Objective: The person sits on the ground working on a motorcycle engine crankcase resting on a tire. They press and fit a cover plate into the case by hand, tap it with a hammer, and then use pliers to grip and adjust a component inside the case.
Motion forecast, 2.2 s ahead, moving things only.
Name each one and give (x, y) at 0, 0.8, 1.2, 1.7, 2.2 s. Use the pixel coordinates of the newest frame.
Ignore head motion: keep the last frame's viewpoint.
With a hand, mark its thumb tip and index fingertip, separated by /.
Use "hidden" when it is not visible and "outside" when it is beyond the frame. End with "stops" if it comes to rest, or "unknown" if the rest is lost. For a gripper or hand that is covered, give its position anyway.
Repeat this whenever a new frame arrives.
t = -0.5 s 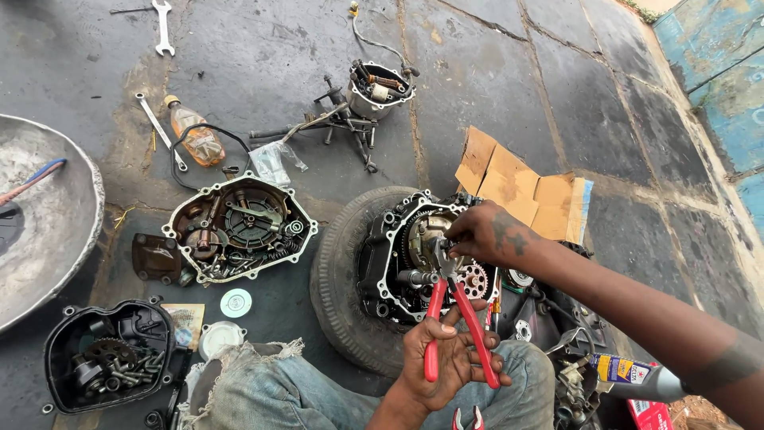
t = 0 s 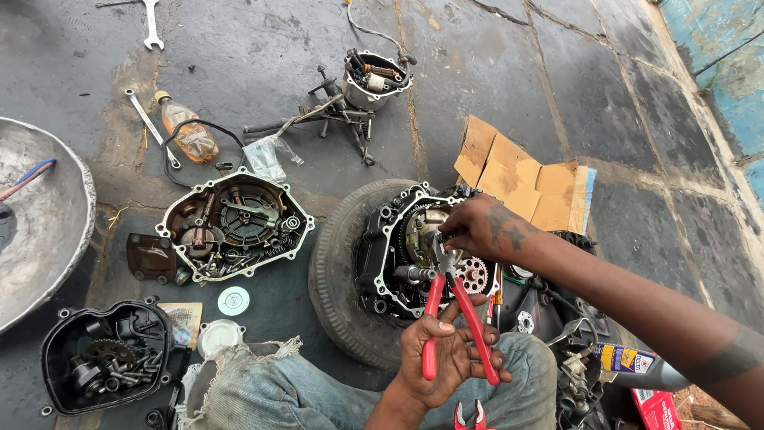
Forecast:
right hand: (448, 247)/(441, 231) (450, 244)/(437, 246) (453, 244)/(430, 243) (441, 252)/(434, 239) (441, 250)/(435, 235)

